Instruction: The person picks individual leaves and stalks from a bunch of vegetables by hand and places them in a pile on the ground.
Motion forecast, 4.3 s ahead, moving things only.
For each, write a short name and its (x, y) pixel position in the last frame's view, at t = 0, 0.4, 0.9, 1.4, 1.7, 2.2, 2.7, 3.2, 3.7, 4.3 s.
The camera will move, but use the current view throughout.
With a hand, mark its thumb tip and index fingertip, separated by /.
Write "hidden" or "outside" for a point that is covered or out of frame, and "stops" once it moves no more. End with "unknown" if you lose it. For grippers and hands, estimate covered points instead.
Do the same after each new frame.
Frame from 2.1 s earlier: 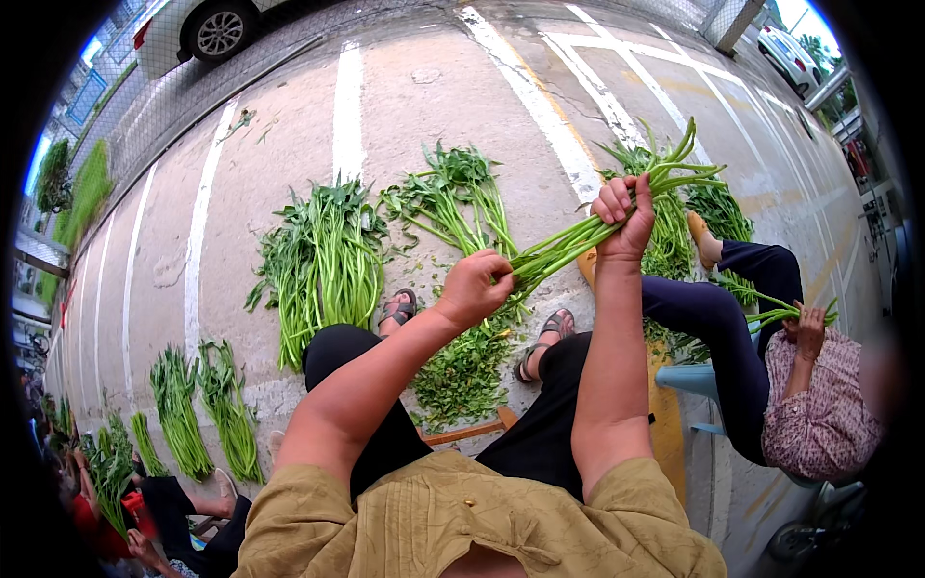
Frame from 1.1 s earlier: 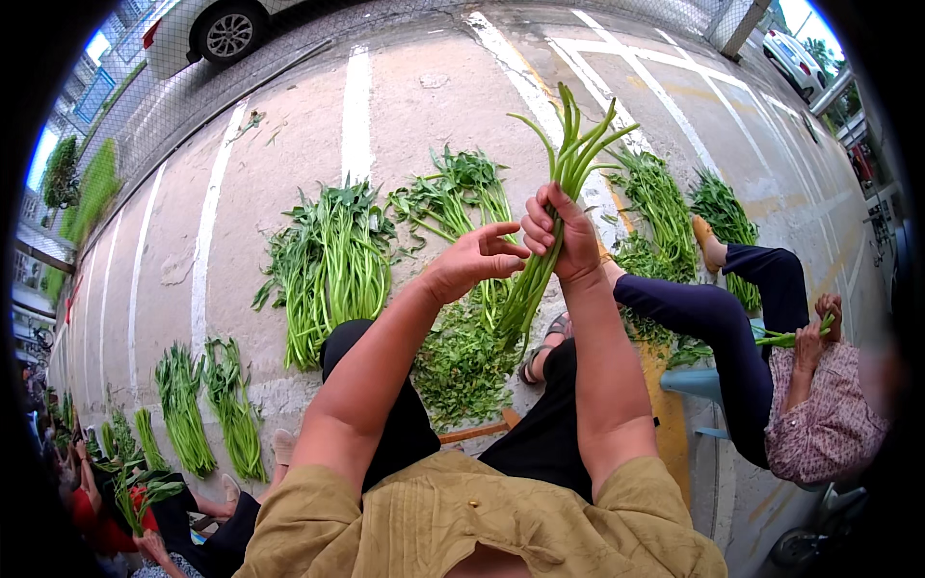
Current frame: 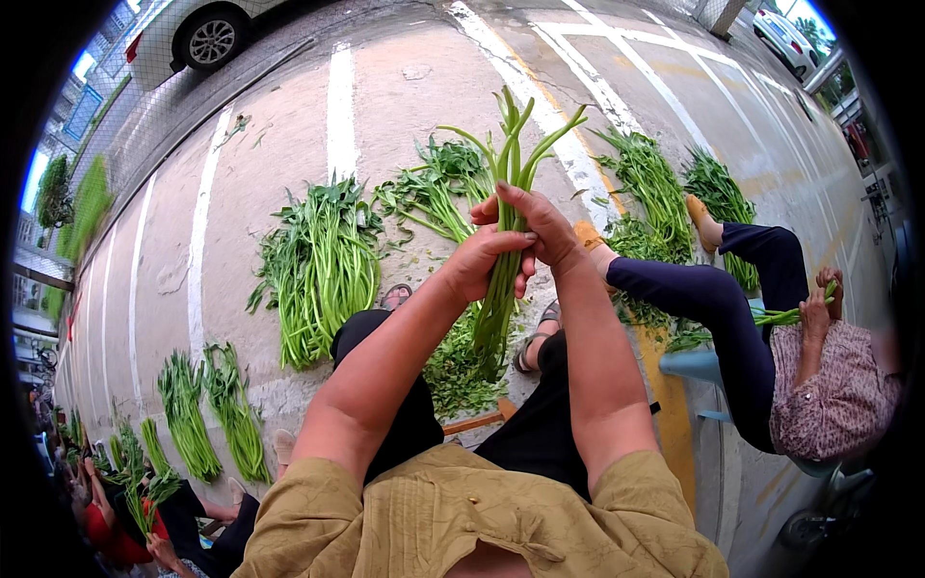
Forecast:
bunch of green water spinach stalks: (509, 243) (415, 207) (393, 199) (392, 198) (395, 199) (384, 192) (386, 185) (377, 182) (371, 178) (350, 184)
left hand: (524, 232)/(533, 246) (396, 156)/(406, 170) (350, 158)/(360, 169) (352, 164)/(364, 172) (353, 163)/(365, 171) (343, 150)/(355, 159) (343, 141)/(361, 150) (343, 142)/(362, 150) (346, 139)/(358, 155) (314, 148)/(329, 159)
right hand: (506, 183)/(489, 205) (520, 195)/(519, 198) (476, 267)/(481, 259) (478, 258)/(488, 246) (483, 254)/(486, 246) (486, 269)/(489, 263) (483, 257)/(487, 249) (499, 243)/(501, 243) (504, 240)/(495, 245) (487, 266)/(476, 265)

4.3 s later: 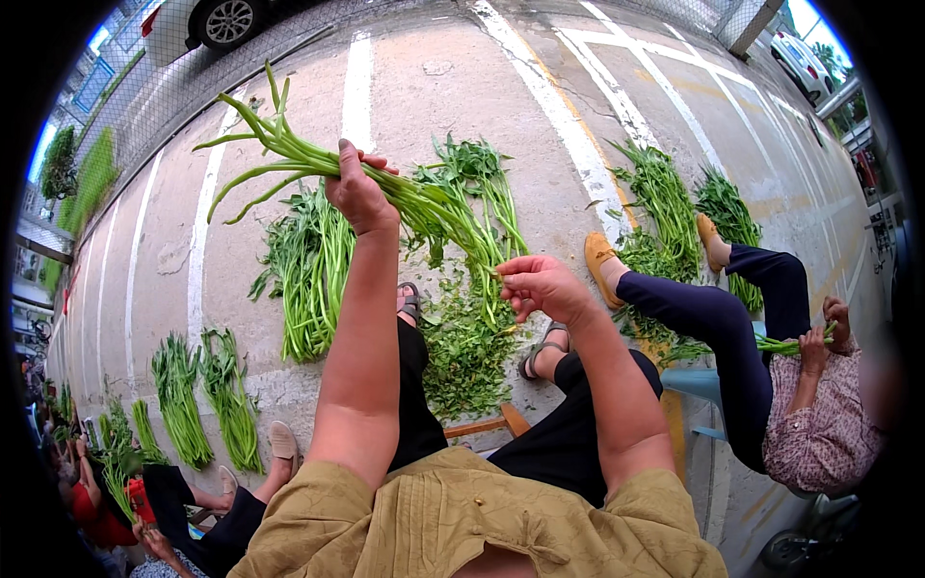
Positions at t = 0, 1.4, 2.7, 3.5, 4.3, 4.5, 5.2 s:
bunch of green water spinach stalks: (376, 182) (382, 187) (381, 193) (369, 192) (383, 193) (394, 190) (389, 189)
left hand: (340, 140)/(356, 154) (343, 151)/(360, 162) (342, 159)/(354, 170) (326, 157)/(344, 169) (345, 158)/(360, 168) (363, 157)/(378, 168) (363, 154)/(378, 166)
right hand: (509, 276)/(497, 273) (486, 279)/(499, 264) (478, 270)/(480, 273) (490, 278)/(492, 284) (484, 267)/(482, 260) (474, 264)/(478, 258) (470, 264)/(476, 261)

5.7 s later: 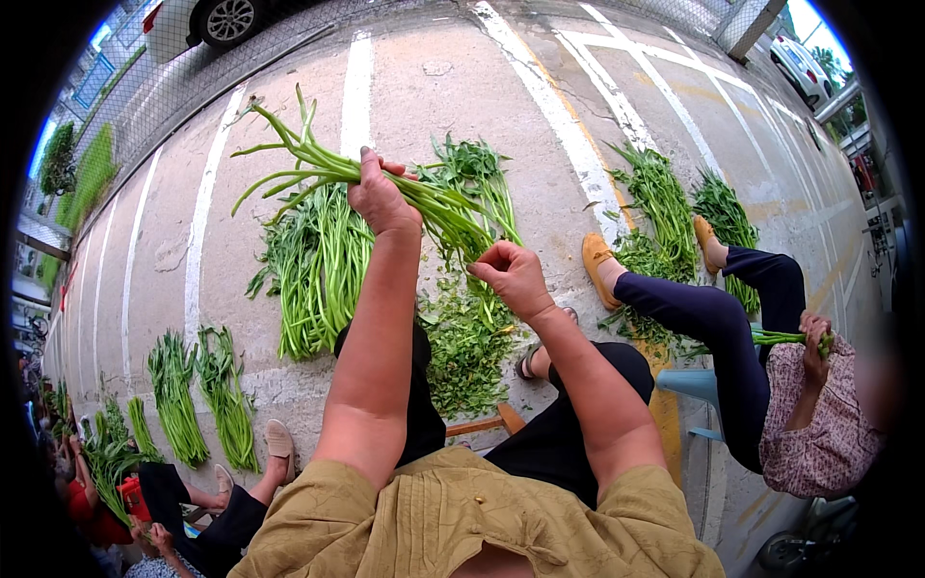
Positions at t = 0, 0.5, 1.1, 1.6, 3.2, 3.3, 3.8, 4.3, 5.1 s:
bunch of green water spinach stalks: (387, 185) (397, 182) (386, 174) (377, 180) (368, 182) (367, 182) (355, 192) stops
left hand: (364, 149)/(378, 161) (385, 147)/(400, 162) (374, 140)/(388, 156) (355, 138)/(371, 155) (358, 152)/(374, 166) (354, 152)/(372, 166) (327, 159)/(344, 170) (325, 157)/(344, 171) (317, 160)/(337, 172)
right hand: (473, 266)/(480, 267) (469, 249)/(469, 244) (483, 260)/(474, 266) (475, 280)/(466, 286) (456, 256)/(457, 259) (456, 257)/(457, 260) (466, 279)/(447, 278) (478, 291)/(459, 283) (471, 328)/(462, 316)

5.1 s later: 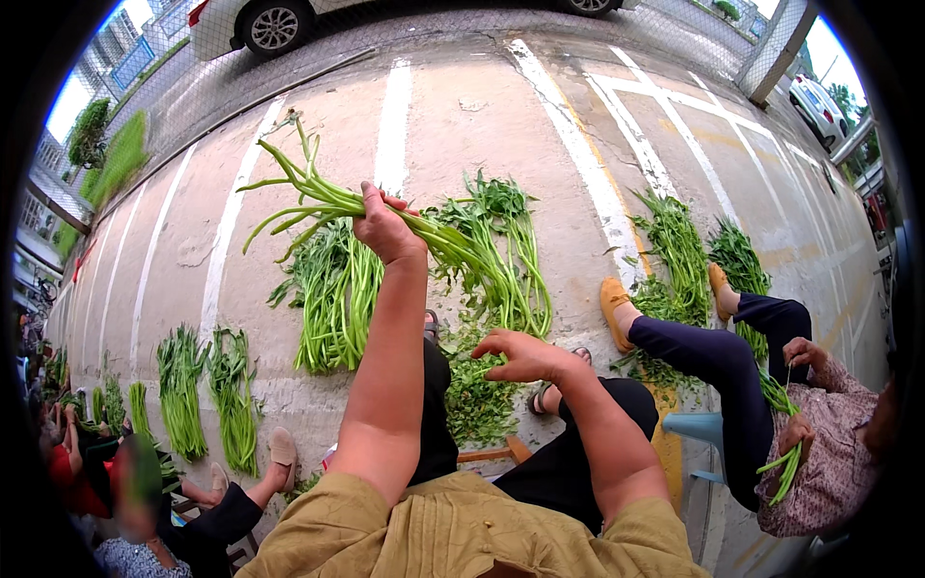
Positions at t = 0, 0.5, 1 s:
left hand: (363, 183)/(381, 197) (387, 185)/(405, 198) (393, 186)/(411, 200)
right hand: (492, 358)/(484, 346) (470, 303)/(481, 288) (472, 301)/(471, 295)

